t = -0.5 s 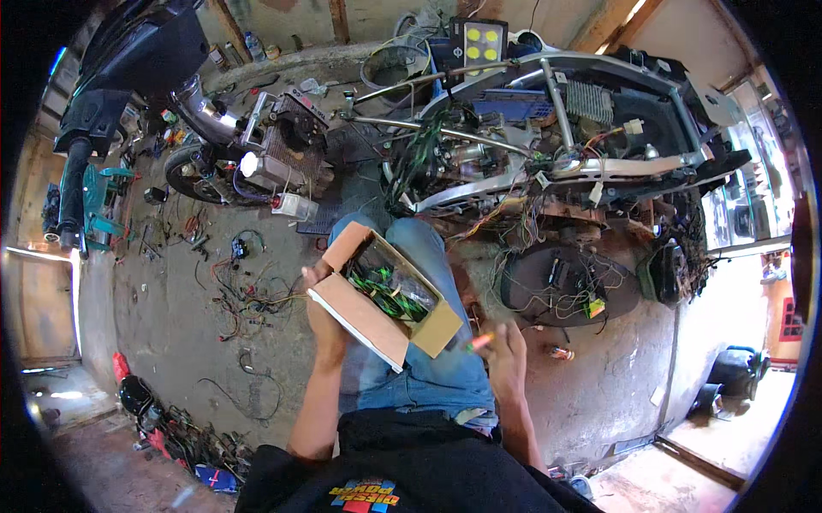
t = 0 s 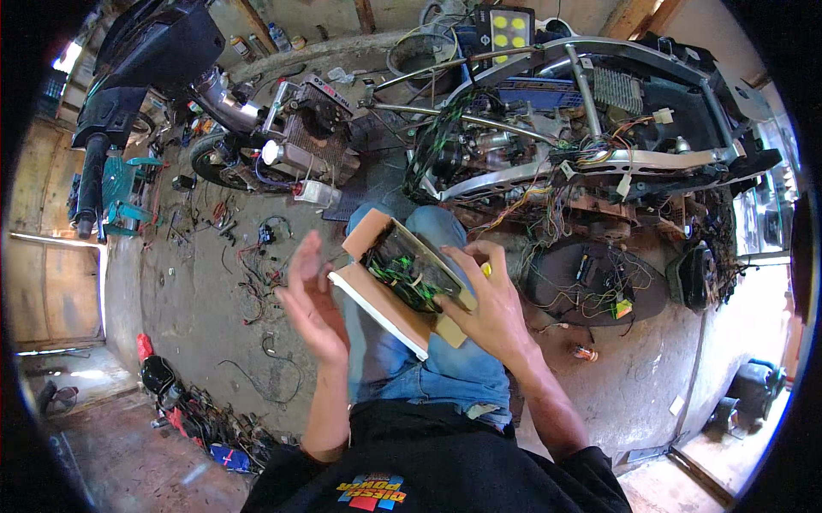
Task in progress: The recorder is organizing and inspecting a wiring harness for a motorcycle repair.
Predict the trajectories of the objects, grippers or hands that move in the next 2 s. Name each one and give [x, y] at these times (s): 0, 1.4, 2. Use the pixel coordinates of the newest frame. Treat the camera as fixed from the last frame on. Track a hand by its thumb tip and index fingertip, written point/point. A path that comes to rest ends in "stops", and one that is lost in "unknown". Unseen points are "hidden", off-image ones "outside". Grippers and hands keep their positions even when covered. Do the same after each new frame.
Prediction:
left hand: [277, 286]/[324, 245] [353, 301]/[355, 278] [374, 282]/[363, 269]
right hand: [446, 301]/[450, 255] [452, 282]/[446, 275] [442, 298]/[449, 258]

